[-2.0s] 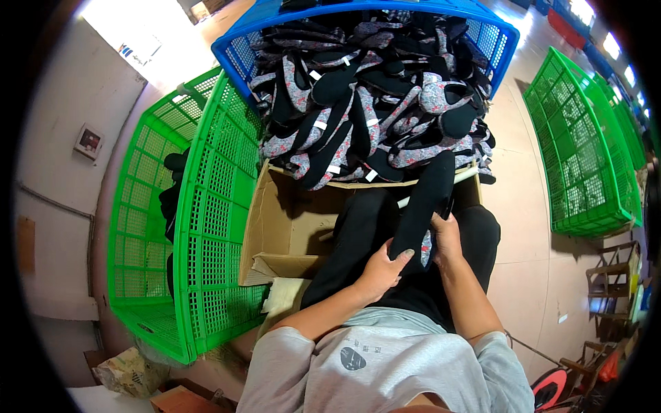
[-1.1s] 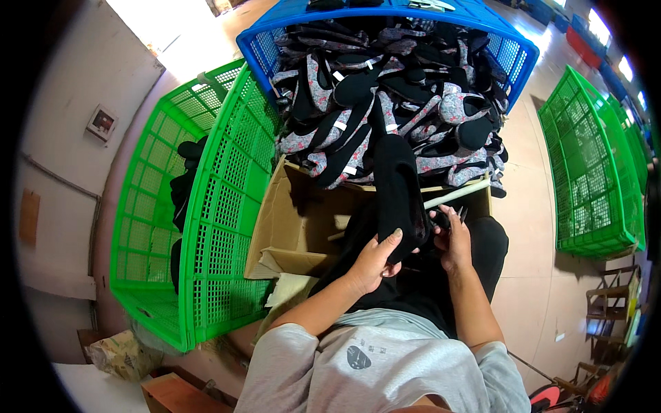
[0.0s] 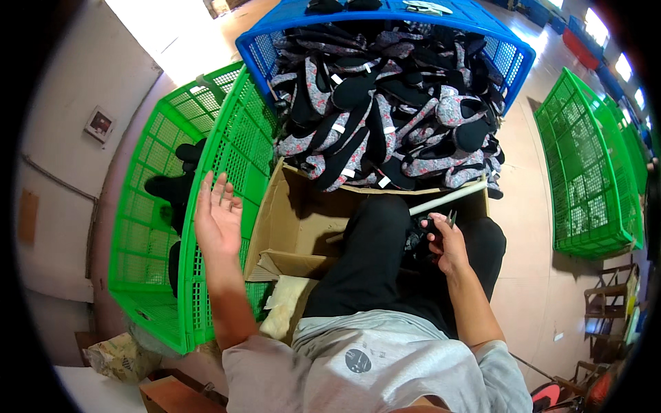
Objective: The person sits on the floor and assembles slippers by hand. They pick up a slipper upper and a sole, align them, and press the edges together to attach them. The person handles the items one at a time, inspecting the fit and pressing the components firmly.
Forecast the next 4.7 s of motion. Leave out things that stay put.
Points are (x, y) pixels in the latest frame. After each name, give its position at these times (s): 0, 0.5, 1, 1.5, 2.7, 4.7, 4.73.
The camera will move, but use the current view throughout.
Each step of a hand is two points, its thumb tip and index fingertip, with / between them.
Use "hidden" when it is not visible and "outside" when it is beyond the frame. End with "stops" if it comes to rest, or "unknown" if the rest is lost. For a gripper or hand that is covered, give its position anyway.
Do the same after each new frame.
small black thread snips: (449, 221) (452, 223) (464, 225) (560, 212) hidden hidden hidden
red-framed eyeglasses: hidden hidden (547, 393) (460, 261) (378, 285) (379, 303) (379, 303)
left hand: (196, 186)/(208, 177) outside outside (380, 293)/(349, 253) (339, 328)/(334, 318) (356, 310)/(360, 310) (356, 310)/(360, 310)
right hand: (439, 219)/(432, 216) (437, 222)/(434, 216) (445, 223)/(444, 214) (547, 303)/(569, 224) (411, 280)/(405, 269) (410, 298)/(404, 294) (410, 296)/(405, 292)

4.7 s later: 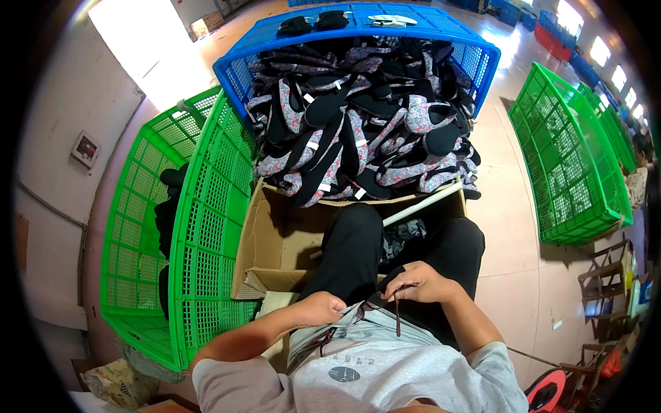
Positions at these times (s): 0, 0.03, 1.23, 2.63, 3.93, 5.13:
red-framed eyeglasses: (362, 308) (362, 308) (363, 312) (395, 258) (391, 261) (392, 268)
left hand: (341, 318)/(345, 317) (341, 318)/(346, 317) (354, 321)/(360, 322) (318, 307)/(341, 263) outside/(523, 405) (487, 404)/(502, 380)
right hand: (391, 299)/(385, 296) (391, 298)/(385, 294) (382, 314)/(376, 309) (430, 260)/(430, 254) stops

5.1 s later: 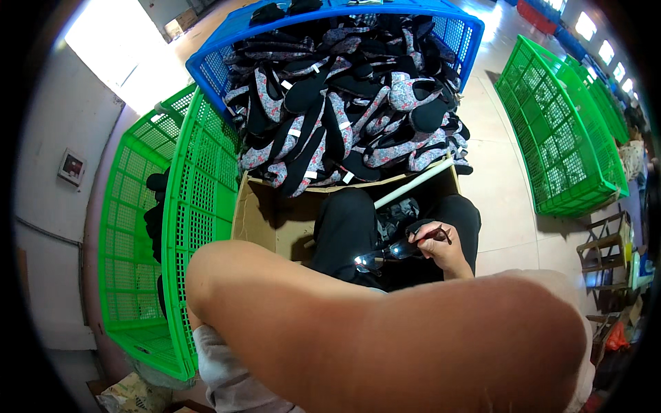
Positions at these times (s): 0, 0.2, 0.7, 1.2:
left hand: (495, 406)/(511, 381) (494, 406)/(507, 380) outside outside

